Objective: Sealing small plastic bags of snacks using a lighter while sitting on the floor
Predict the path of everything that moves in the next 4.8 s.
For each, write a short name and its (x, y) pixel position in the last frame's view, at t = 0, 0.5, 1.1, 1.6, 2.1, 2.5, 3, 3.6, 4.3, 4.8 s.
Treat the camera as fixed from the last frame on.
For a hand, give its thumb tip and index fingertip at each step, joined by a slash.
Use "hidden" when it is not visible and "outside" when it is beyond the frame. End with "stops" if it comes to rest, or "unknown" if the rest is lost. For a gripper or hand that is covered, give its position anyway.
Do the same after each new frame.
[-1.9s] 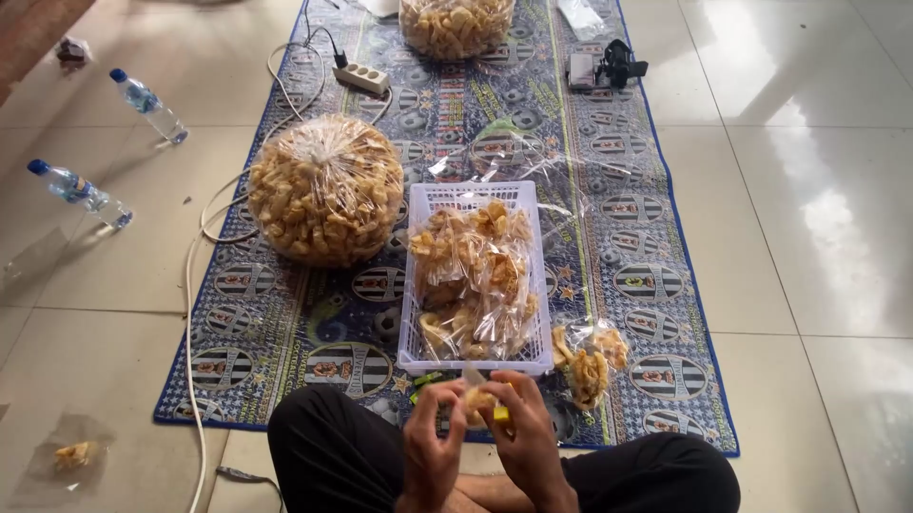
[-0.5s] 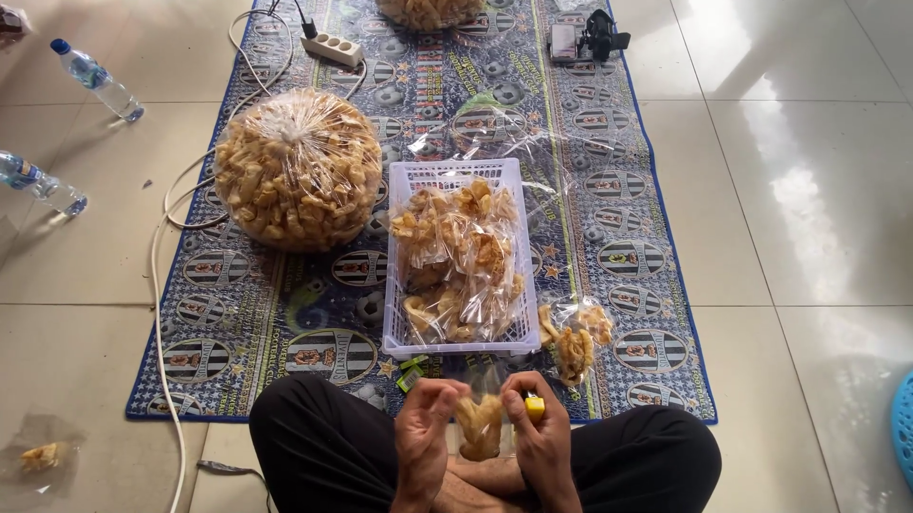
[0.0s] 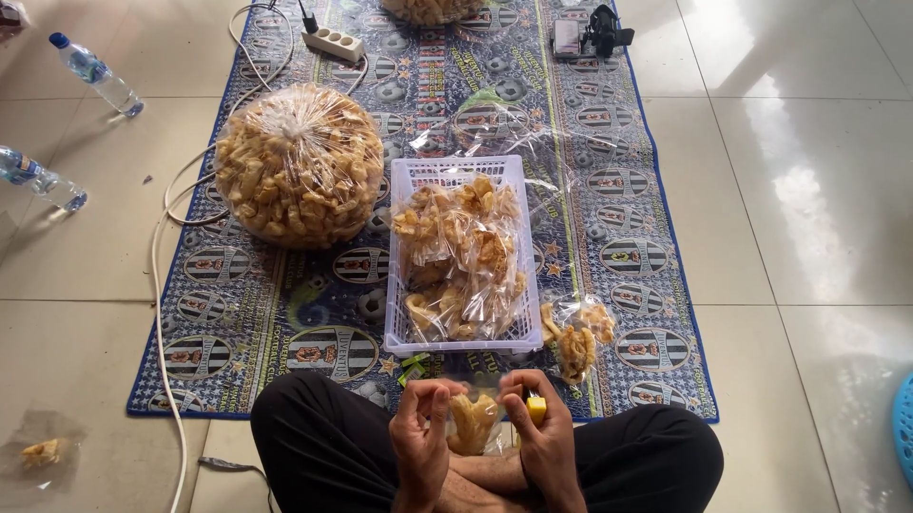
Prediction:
yellow stapler: (536, 408) (536, 406) (535, 414) (545, 416) (546, 416) (560, 416) (496, 425) (517, 405) (585, 416) (552, 428)
small clear snack bag: (475, 419) (479, 432) (477, 452) (486, 458) (486, 452) (474, 430) (459, 433) (473, 410) (457, 411) (467, 407)
left hand: (443, 391)/(452, 394) (461, 391)/(470, 398) (460, 399)/(465, 401) (462, 404)/(466, 398) (461, 402)/(465, 406) (456, 404)/(457, 398) (458, 414)/(459, 408) (462, 392)/(468, 386) (451, 388)/(450, 387) (464, 385)/(465, 389)
right hand: (507, 394)/(503, 390) (501, 390)/(504, 397) (497, 398)/(494, 401) (509, 399)/(509, 405) (513, 395)/(510, 402) (529, 391)/(522, 387) (470, 412)/(475, 412) (482, 389)/(484, 399) (553, 399)/(554, 404) (578, 398)/(553, 385)

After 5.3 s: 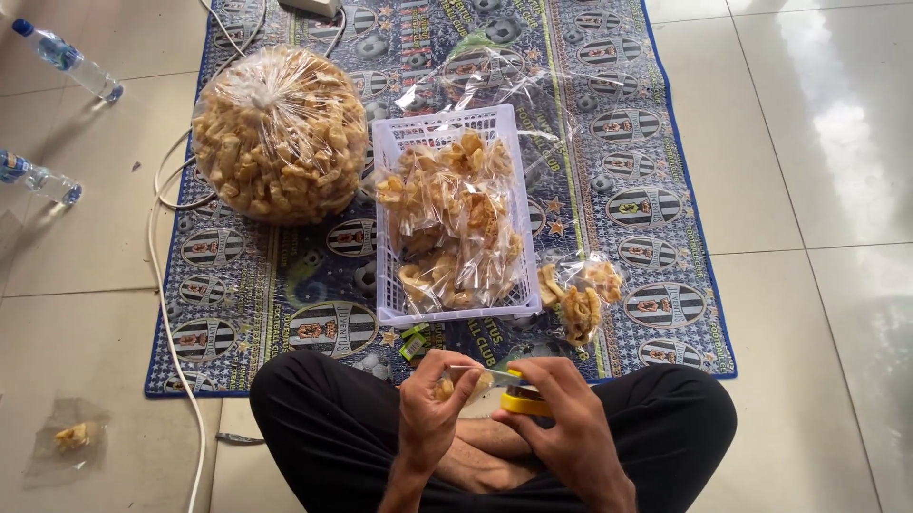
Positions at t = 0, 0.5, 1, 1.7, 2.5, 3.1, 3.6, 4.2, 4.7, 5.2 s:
yellow stapler: (525, 398) (509, 400) (508, 398) (541, 403) (600, 305) (602, 315) (547, 348) (561, 381) (564, 375) (554, 370)
small clear snack bag: (464, 383) (461, 398) (460, 397) (486, 396) (564, 313) (552, 302) stops
small clear snack bag: hidden hidden hidden hidden hidden (452, 267) (473, 312) (497, 356) (491, 385) (480, 384)
left hand: (477, 369)/(477, 372) (488, 384)/(486, 388) (490, 385)/(485, 391) (474, 369)/(476, 370) (419, 322)/(420, 314) (483, 265)/(474, 238) (452, 301)/(454, 303) (437, 352)/(473, 334) (470, 347)/(472, 354) (469, 356)/(469, 363)
right hand: (494, 415)/(508, 368) (484, 419)/(495, 378) (485, 411)/(494, 382) (510, 400)/(516, 401) (586, 298)/(586, 290) (589, 305)/(586, 301) (526, 336)/(533, 310) (532, 357)/(527, 361) (533, 354)/(527, 363) (515, 358)/(516, 360)

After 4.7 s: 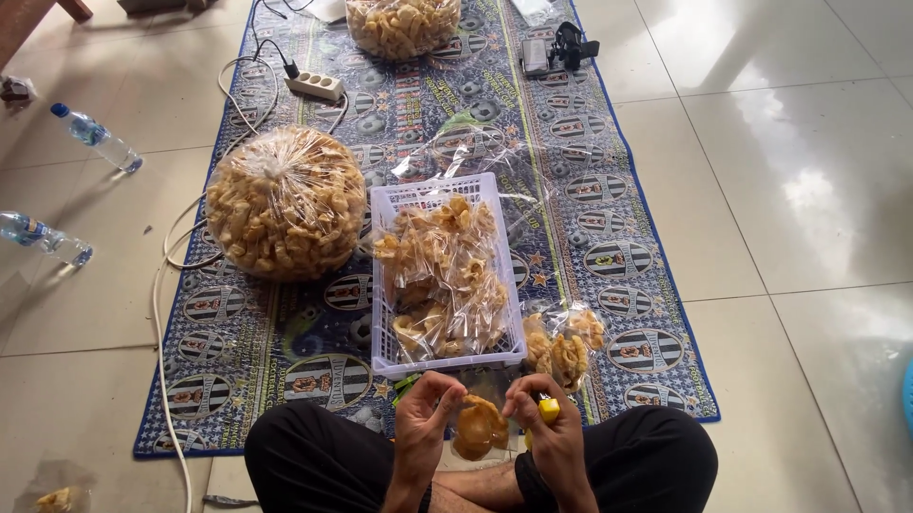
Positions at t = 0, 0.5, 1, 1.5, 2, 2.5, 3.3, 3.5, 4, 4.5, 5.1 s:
yellow stapler: (546, 410) (537, 407) (545, 410) (548, 415) (547, 419) (534, 415) (552, 412) (553, 410) (561, 402) (538, 414) (505, 432)
small clear snack bag: (479, 423) (470, 423) (478, 437) (478, 457) (470, 444) (476, 418) (492, 455) (489, 451) (452, 420) (456, 426) (462, 433)
left hand: (460, 387)/(462, 395) (458, 396)/(459, 403) (462, 399)/(460, 404) (460, 400)/(458, 408) (455, 403)/(457, 400) (460, 403)/(455, 373) (451, 407)/(461, 410) (451, 402)/(458, 408) (448, 404)/(448, 396) (437, 384)/(441, 379) (466, 420)/(463, 415)
right hand: (517, 392)/(512, 401) (501, 397)/(503, 399) (505, 398)/(511, 401) (508, 409)/(514, 410) (507, 405)/(504, 405) (495, 404)/(498, 405) (519, 398)/(518, 403) (519, 400)/(518, 403) (530, 386)/(522, 377) (469, 398)/(473, 402) (473, 422)/(476, 428)

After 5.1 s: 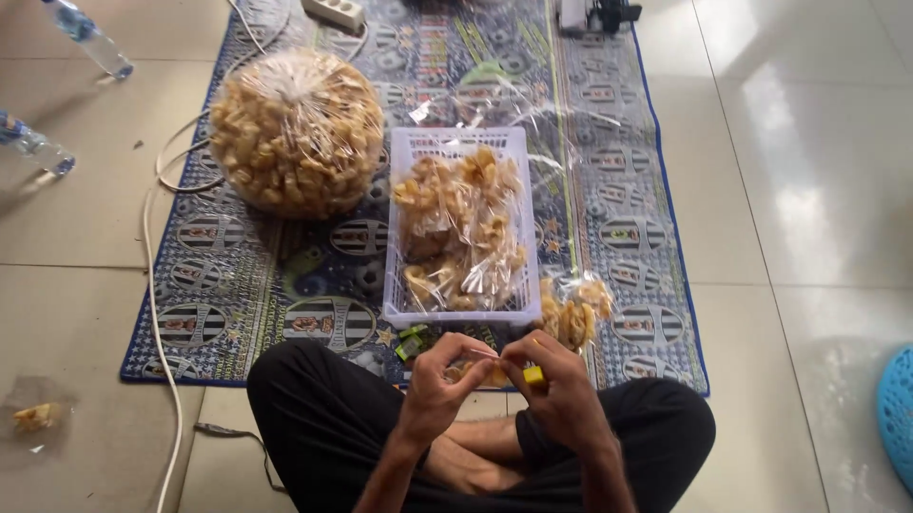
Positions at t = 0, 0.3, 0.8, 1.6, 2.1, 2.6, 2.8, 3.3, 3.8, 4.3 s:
yellow stapler: (534, 376) (552, 372) (581, 376) (514, 372) (501, 371) (502, 370) (506, 369) (550, 391) (644, 332) (608, 325)
small clear snack bag: (489, 373) (485, 369) (472, 361) (446, 363) (445, 365) (449, 368) (456, 367) (494, 380) (592, 312) (572, 309)
left hand: (495, 362)/(491, 356) (488, 351)/(485, 355) (473, 344)/(472, 348) (463, 354)/(458, 354) (465, 353)/(462, 357) (470, 357)/(468, 359) (475, 358)/(471, 357) (482, 352)/(481, 357) (476, 328)/(478, 318) (476, 301)/(465, 270)
right hand: (501, 364)/(504, 370) (519, 360)/(521, 365) (550, 363)/(551, 370) (492, 390)/(493, 344) (484, 388)/(481, 348) (485, 380)/(485, 355) (489, 386)/(488, 349) (520, 379)/(522, 385) (623, 314)/(619, 316) (598, 312)/(599, 307)

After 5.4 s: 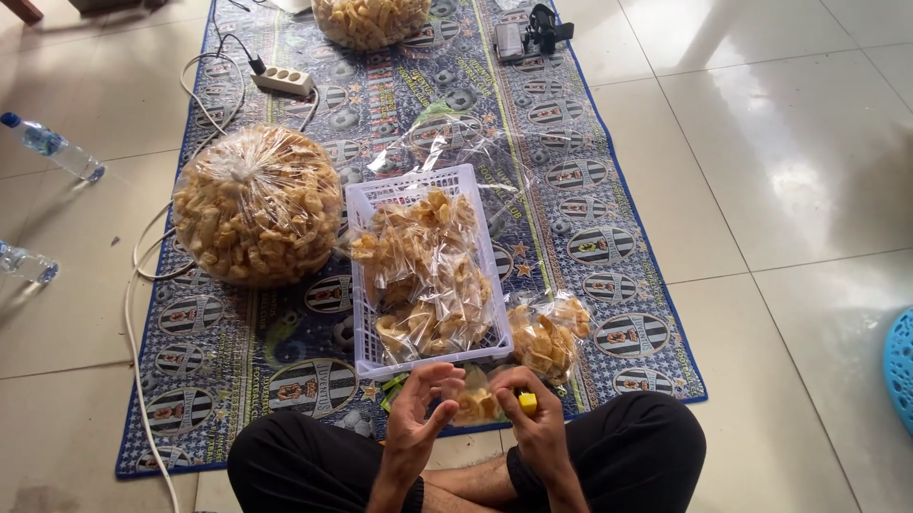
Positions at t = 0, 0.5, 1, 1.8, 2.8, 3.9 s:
yellow stapler: (526, 403) (535, 415) (541, 416) (542, 418) (539, 413) (547, 411)
small clear snack bag: (475, 399) (483, 427) (481, 437) (480, 447) (467, 421) (469, 412)
left hand: (457, 401)/(454, 370) (463, 401)/(463, 406) (455, 400)/(457, 403) (448, 403)/(455, 403) (450, 399)/(454, 406) (449, 400)/(447, 391)
right hand: (496, 389)/(495, 395) (504, 397)/(503, 409) (509, 399)/(508, 410) (514, 400)/(513, 406) (502, 399)/(501, 399) (516, 393)/(511, 393)

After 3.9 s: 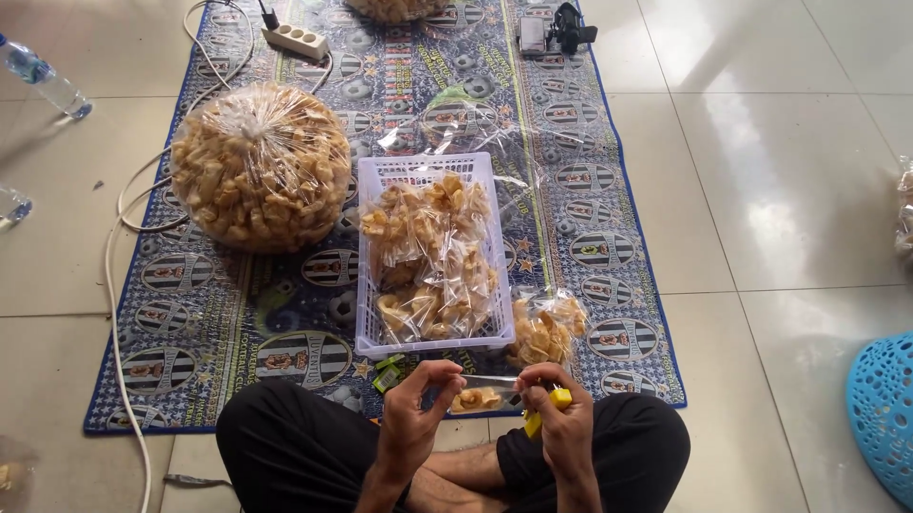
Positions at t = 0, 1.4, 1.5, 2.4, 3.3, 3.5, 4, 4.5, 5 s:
yellow stapler: (555, 402) (514, 406) (515, 407) (554, 419) (504, 429) (503, 427) (505, 425) (504, 425) (526, 424)
small clear snack bag: (479, 396) (454, 402) (453, 400) (465, 408) (458, 416) (457, 417) (459, 415) (458, 415) (485, 427)
left hand: (461, 383)/(460, 374) (483, 397)/(479, 388) (481, 395)/(478, 393) (469, 398)/(467, 401) (473, 411)/(470, 409) (473, 410)/(469, 411) (475, 410)/(469, 411) (472, 409)/(468, 414) (474, 403)/(474, 408)
right hand: (525, 382)/(521, 381) (484, 395)/(487, 397) (484, 394)/(486, 398) (522, 405)/(522, 414) (484, 448)/(485, 396) (484, 444)/(484, 398) (488, 438)/(485, 403) (486, 441)/(484, 401) (501, 414)/(502, 421)

